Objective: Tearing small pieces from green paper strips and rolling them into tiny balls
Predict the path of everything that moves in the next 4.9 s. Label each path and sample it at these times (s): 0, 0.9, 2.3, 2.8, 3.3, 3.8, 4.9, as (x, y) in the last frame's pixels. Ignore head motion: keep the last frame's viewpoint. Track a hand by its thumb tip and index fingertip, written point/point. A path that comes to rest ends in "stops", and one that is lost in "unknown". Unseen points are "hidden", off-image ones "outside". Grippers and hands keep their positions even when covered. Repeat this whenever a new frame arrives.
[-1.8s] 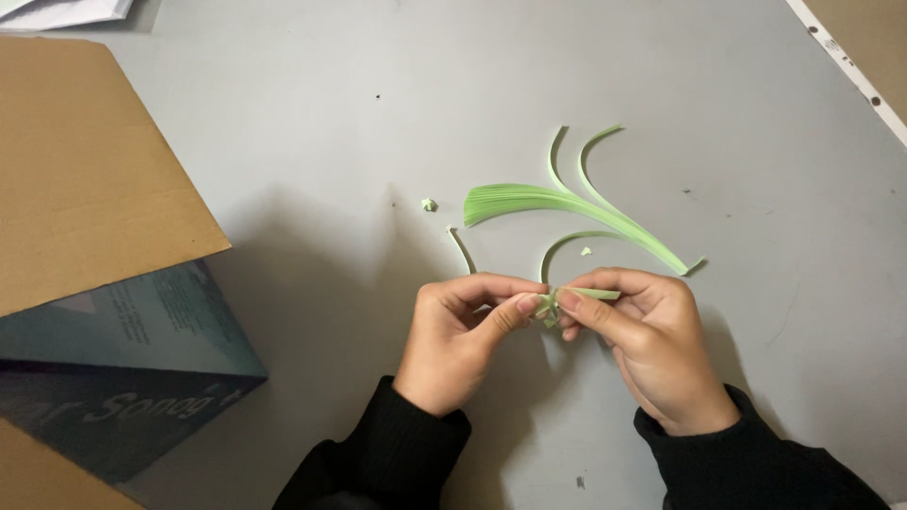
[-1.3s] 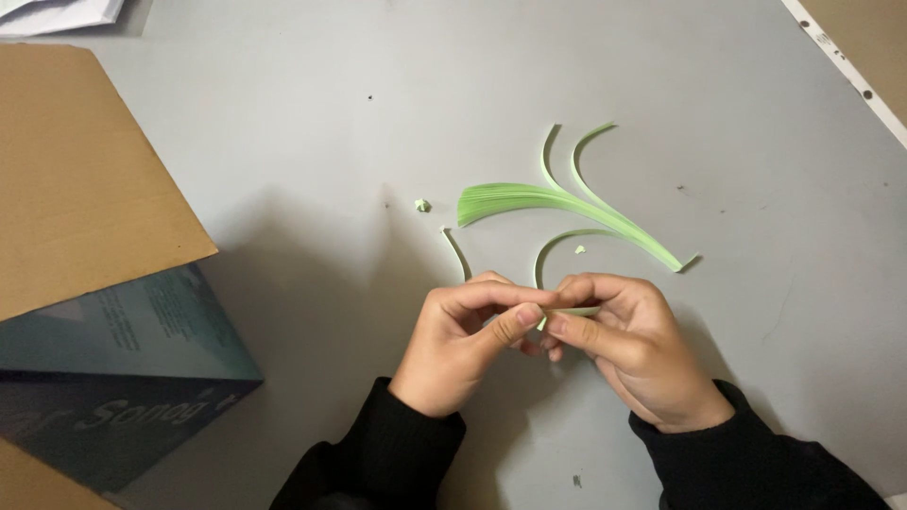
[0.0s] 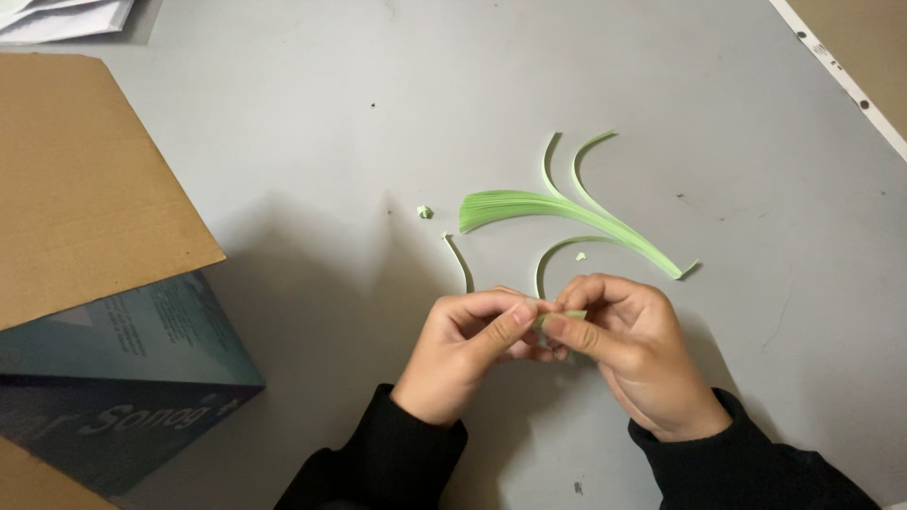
green paper strip folded into a star: (547, 320) (544, 315) (537, 300) (548, 310) (550, 311) (558, 310) (568, 300)
left hand: (533, 311)/(555, 329) (535, 313)/(549, 307) (525, 295)/(524, 285) (537, 305)/(523, 297) (561, 336)/(529, 310) (550, 319)/(527, 309) (534, 314)/(529, 315)
right hand: (551, 323)/(570, 328) (560, 309)/(550, 323) (556, 311)/(546, 283) (534, 324)/(545, 300) (547, 321)/(558, 306) (555, 313)/(568, 305) (565, 302)/(579, 285)

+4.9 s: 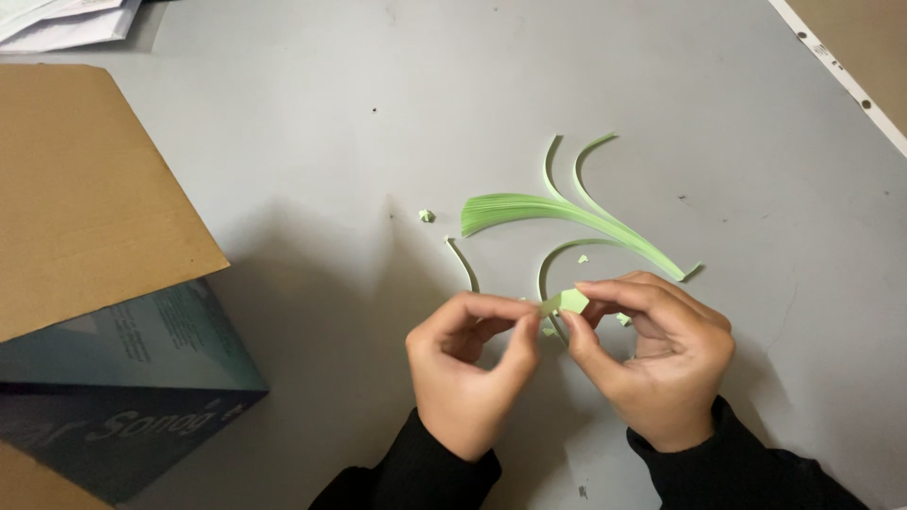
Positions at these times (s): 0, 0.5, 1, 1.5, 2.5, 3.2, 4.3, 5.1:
green paper strip folded into a star: (570, 302) (560, 314) (560, 329) (561, 318) (559, 332) (562, 325) (554, 322) (561, 315)
left hand: (536, 316)/(531, 317) (558, 317)/(559, 311) (550, 324)/(554, 340) (550, 314)/(542, 326) (530, 351)/(548, 338) (541, 333)/(540, 334) (540, 320)/(536, 320) (547, 326)/(540, 303)
right hand: (567, 304)/(580, 287) (558, 317)/(567, 303) (557, 334)/(551, 315) (555, 321)/(560, 312) (553, 347)/(548, 322) (549, 342)/(552, 314) (547, 336)/(546, 307) (556, 335)/(553, 300)

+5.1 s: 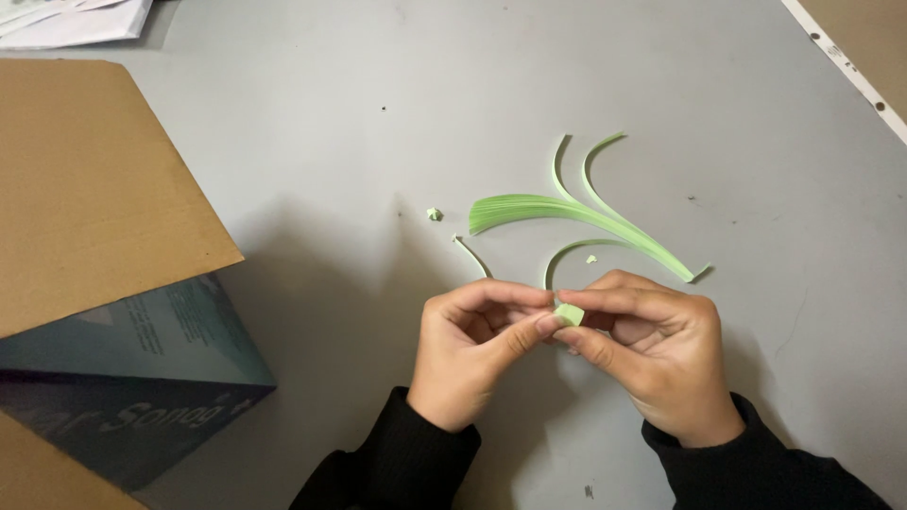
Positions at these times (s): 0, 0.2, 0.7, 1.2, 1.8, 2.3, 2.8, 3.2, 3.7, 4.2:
green paper strip folded into a star: (568, 315) (567, 314) (568, 318) (562, 316) (549, 308) (552, 316) (549, 323) (552, 324) (548, 325) (542, 334)
left hand: (555, 325)/(548, 303) (556, 322)/(550, 314) (550, 321)/(563, 317) (548, 318)/(543, 305) (539, 311)/(527, 296) (554, 331)/(550, 285) (552, 334)/(560, 309) (562, 339)/(560, 312) (560, 337)/(563, 313) (562, 337)/(555, 319)
right hand: (563, 335)/(560, 300) (562, 336)/(559, 298) (561, 335)/(557, 298) (558, 334)/(554, 296) (572, 318)/(562, 313) (568, 317)/(566, 330) (564, 319)/(566, 340) (569, 321)/(567, 338) (562, 323)/(554, 330) (555, 326)/(552, 344)

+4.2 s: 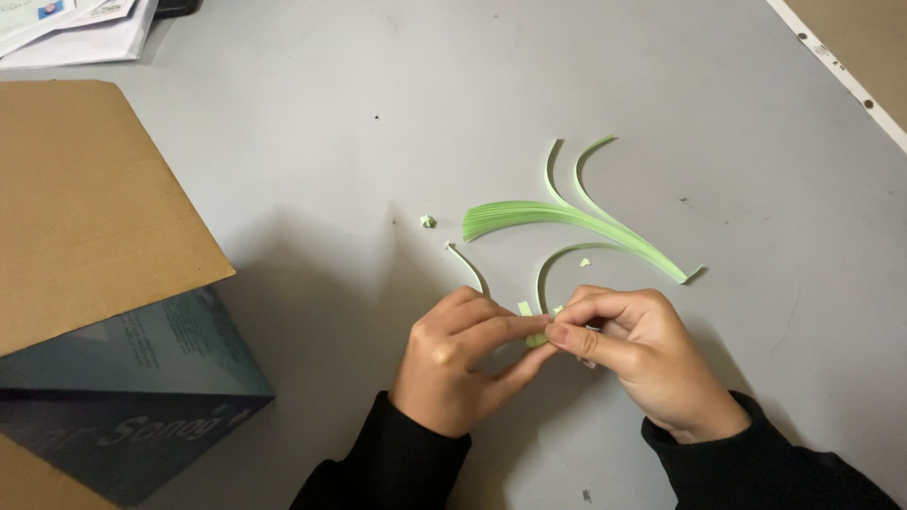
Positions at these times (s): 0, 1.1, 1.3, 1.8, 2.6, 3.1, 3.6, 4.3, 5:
green paper strip folded into a star: (537, 339) (540, 317) (544, 317) (529, 299) (550, 308) (552, 312) (553, 315) (550, 321) (567, 327)
left hand: (556, 341)/(549, 323) (546, 324)/(542, 316) (545, 318)/(547, 316) (524, 300)/(530, 291) (544, 316)/(542, 306) (526, 311)/(531, 320) (526, 310)/(528, 320) (522, 313)/(526, 323) (544, 324)/(546, 332)
right hand: (551, 330)/(549, 348) (560, 315)/(553, 334) (560, 313)/(552, 329) (558, 309)/(563, 314) (555, 313)/(553, 296) (555, 323)/(555, 297) (555, 323)/(552, 300) (548, 328)/(547, 307) (556, 348)/(560, 318)

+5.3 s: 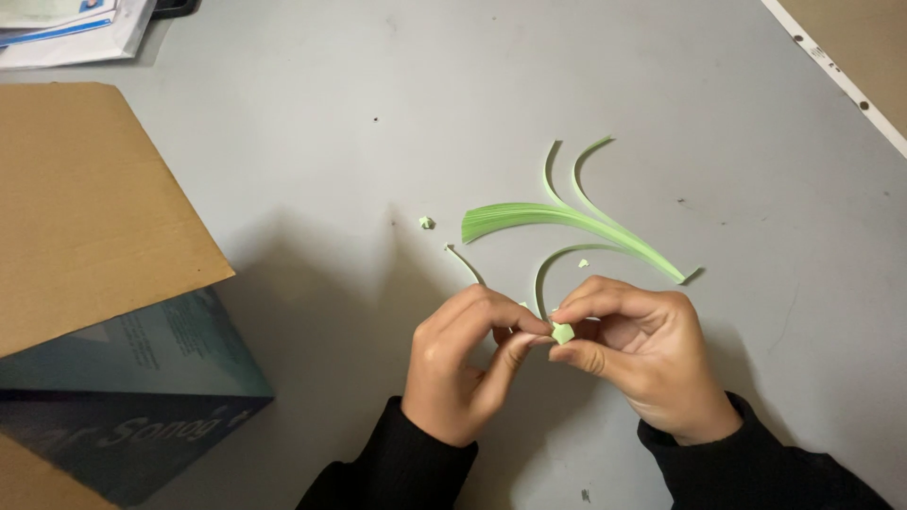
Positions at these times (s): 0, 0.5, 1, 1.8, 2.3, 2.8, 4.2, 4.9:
green paper strip folded into a star: (561, 333) (563, 336) (567, 329) (563, 330) (560, 335) (569, 338) (593, 284) (578, 280)
curved green paper strip: (473, 272) (473, 272) (473, 272) (473, 272) (473, 272) (473, 272) (473, 272) (575, 288)
left hand: (538, 329)/(540, 336) (540, 331)/(537, 339) (550, 336)/(546, 340) (544, 329)/(544, 334) (536, 332)/(536, 343) (546, 332)/(547, 341) (478, 294)/(464, 300) (555, 338)/(548, 345)
right hand: (553, 353)/(557, 327) (556, 357)/(553, 327) (565, 350)/(562, 319) (570, 342)/(556, 315) (562, 347)/(552, 323) (580, 342)/(555, 306) (592, 292)/(585, 275) (575, 307)/(548, 342)

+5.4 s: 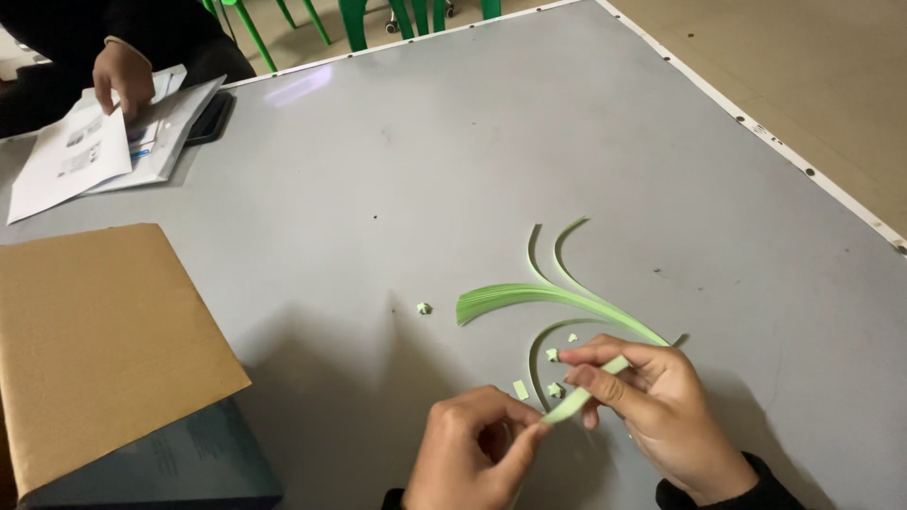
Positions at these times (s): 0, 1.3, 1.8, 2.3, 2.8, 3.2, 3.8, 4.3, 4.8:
curved green paper strip: (578, 398) (658, 346) (524, 364) stops
left hand: (543, 426)/(541, 433) (506, 412)/(512, 420) (489, 374)/(483, 344) (547, 403)/(542, 404) (530, 400)/(534, 406) (533, 406)/(536, 413) (532, 407)/(530, 420) (533, 411)/(533, 417) (535, 395)/(538, 406)
right hand: (578, 374)/(559, 357) (675, 322)/(659, 317) (578, 374)/(554, 387) (556, 403)/(546, 422) (544, 413)/(549, 406) (548, 406)/(555, 412) (550, 407)/(555, 420) (550, 411)/(549, 422) (553, 397)/(556, 404)

